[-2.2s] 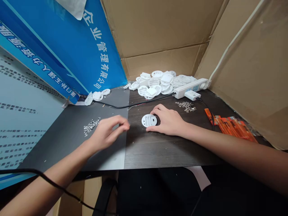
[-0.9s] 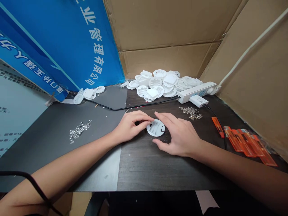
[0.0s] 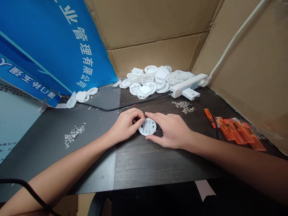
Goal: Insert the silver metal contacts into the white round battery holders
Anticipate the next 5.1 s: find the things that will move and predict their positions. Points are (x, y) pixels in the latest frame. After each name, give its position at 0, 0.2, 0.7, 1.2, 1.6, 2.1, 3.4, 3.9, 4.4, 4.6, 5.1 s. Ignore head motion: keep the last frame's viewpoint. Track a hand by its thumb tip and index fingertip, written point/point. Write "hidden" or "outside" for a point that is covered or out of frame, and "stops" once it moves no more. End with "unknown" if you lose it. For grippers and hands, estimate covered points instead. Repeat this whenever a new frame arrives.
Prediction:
small thin screwdriver: hidden hidden hidden hidden hidden hidden hidden hidden (166, 111) (169, 120) (163, 112)
left hand: (145, 119)/(144, 122) (145, 120)/(146, 121) (146, 138)/(147, 122) (146, 140)/(147, 123) (144, 139)/(146, 117) (149, 136)/(146, 120) (151, 145)/(151, 124) (152, 140)/(149, 124) (151, 141)/(148, 124) (150, 141)/(150, 123) (148, 139)/(150, 122)
right hand: (147, 137)/(145, 115) (147, 136)/(145, 114) (146, 138)/(146, 116) (147, 137)/(146, 115) (146, 137)/(146, 113) (187, 109)/(189, 110) (153, 120)/(153, 120) (151, 120)/(149, 119) (149, 124)/(151, 121) (150, 125)/(151, 119) (146, 125)/(150, 120)

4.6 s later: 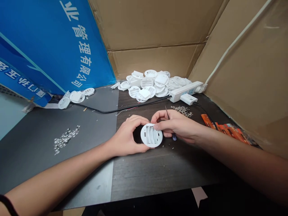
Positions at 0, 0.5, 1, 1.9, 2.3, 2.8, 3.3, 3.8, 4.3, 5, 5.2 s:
small thin screwdriver: (171, 125) (165, 117) hidden hidden hidden hidden hidden hidden hidden hidden hidden
silver metal contact: (153, 126) (150, 126) (148, 124) (145, 127) (146, 129) hidden hidden hidden hidden hidden hidden
left hand: (151, 147)/(151, 128) (149, 144)/(151, 127) (149, 147)/(153, 132) (147, 148)/(154, 134) (148, 148)/(152, 139) (150, 147)/(147, 141) (148, 144)/(147, 139) (148, 144)/(147, 140) (148, 143)/(145, 142) (149, 143)/(150, 138) (149, 143)/(149, 139)
right hand: (153, 130)/(152, 124) (148, 130)/(150, 124) (157, 124)/(150, 126) (156, 126)/(146, 127) (156, 128)/(146, 130) (156, 127)/(149, 130) (155, 128)/(146, 129) (157, 130)/(154, 134) (156, 131)/(152, 132) (159, 127)/(150, 131) (158, 128)/(153, 132)

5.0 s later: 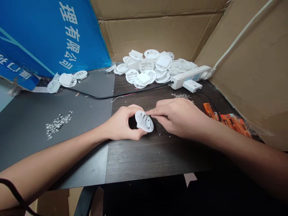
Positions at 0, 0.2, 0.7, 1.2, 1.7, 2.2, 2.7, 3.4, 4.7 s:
white round battery holder: (144, 121) (145, 121) (146, 121) (145, 122) (144, 122) (144, 120) (147, 109) (145, 110) (82, 81)
left hand: (144, 131)/(146, 126) (144, 131)/(145, 126) (145, 132)/(146, 126) (145, 131)/(146, 126) (144, 131)/(145, 127) (146, 131)/(146, 125) (141, 121)/(145, 92) (139, 114)/(144, 108) (76, 77)/(76, 76)
right hand: (156, 114)/(146, 119) (156, 116)/(149, 120) (160, 117)/(151, 121) (159, 117)/(155, 123) (160, 117)/(151, 123) (161, 119)/(155, 120) (152, 109)/(156, 109) (153, 113)/(146, 108) (148, 120)/(143, 109)

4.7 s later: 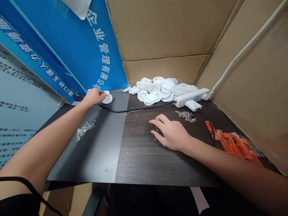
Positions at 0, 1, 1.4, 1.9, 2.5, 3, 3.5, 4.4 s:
white round battery holder: (151, 99) (153, 95) (149, 122) (154, 132) (155, 133) stops
left hand: (104, 96)/(103, 95) (152, 99)/(153, 91) (154, 120)/(149, 117) (107, 110)/(107, 103) (92, 129)/(93, 124) (93, 131)/(95, 127) (92, 131)/(94, 128) (97, 156)/(99, 157)
right hand: (154, 132)/(151, 123) (155, 131)/(153, 128) (150, 136)/(156, 110) (150, 142)/(155, 123) (156, 141)/(149, 122) (155, 140)/(150, 127) stops

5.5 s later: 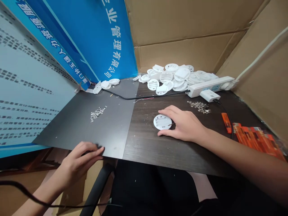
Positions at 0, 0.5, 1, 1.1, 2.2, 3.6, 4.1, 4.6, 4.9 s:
left hand: (96, 158)/(105, 151) (141, 107)/(142, 108) (156, 107)/(156, 106) (155, 108)/(157, 108) (160, 112)/(164, 111) (161, 113)/(160, 115) stops
right hand: (158, 133)/(160, 113) (161, 134)/(157, 112) (159, 134)/(160, 108) (164, 130)/(158, 108) (160, 129)/(162, 112) stops

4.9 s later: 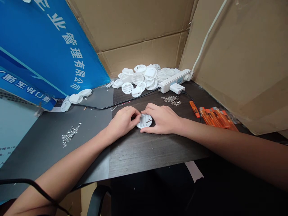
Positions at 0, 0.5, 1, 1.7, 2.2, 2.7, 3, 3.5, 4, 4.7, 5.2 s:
white round battery holder: (144, 121) (143, 121) (140, 119) (141, 120) (141, 119) (141, 118) (138, 114) (143, 120) (142, 118) (142, 120) (143, 126)
small thin screwdriver: (149, 121) hidden hidden hidden hidden hidden hidden hidden hidden (156, 102) (155, 103)
silver metal contact: hidden hidden hidden hidden (139, 110) (139, 111) (136, 108) (144, 113) (142, 112) (141, 113) (140, 117)
left hand: (140, 116)/(139, 117) (133, 124)/(140, 113) (146, 130)/(143, 110) (146, 130)/(144, 111) (144, 129)/(143, 110) (144, 128)/(144, 111) (142, 122)/(140, 107) (146, 130)/(144, 112) (145, 129)/(143, 111) (146, 131)/(146, 109) (146, 138)/(145, 128)
right hand: (141, 132)/(142, 116) (141, 134)/(140, 113) (159, 114)/(158, 100) (176, 102)/(175, 103) (142, 110)/(140, 110) (143, 111)/(140, 113) (145, 111)/(136, 110) (148, 113)/(148, 113) (144, 112)/(146, 113) (138, 115)/(145, 114) (138, 119)/(143, 116)

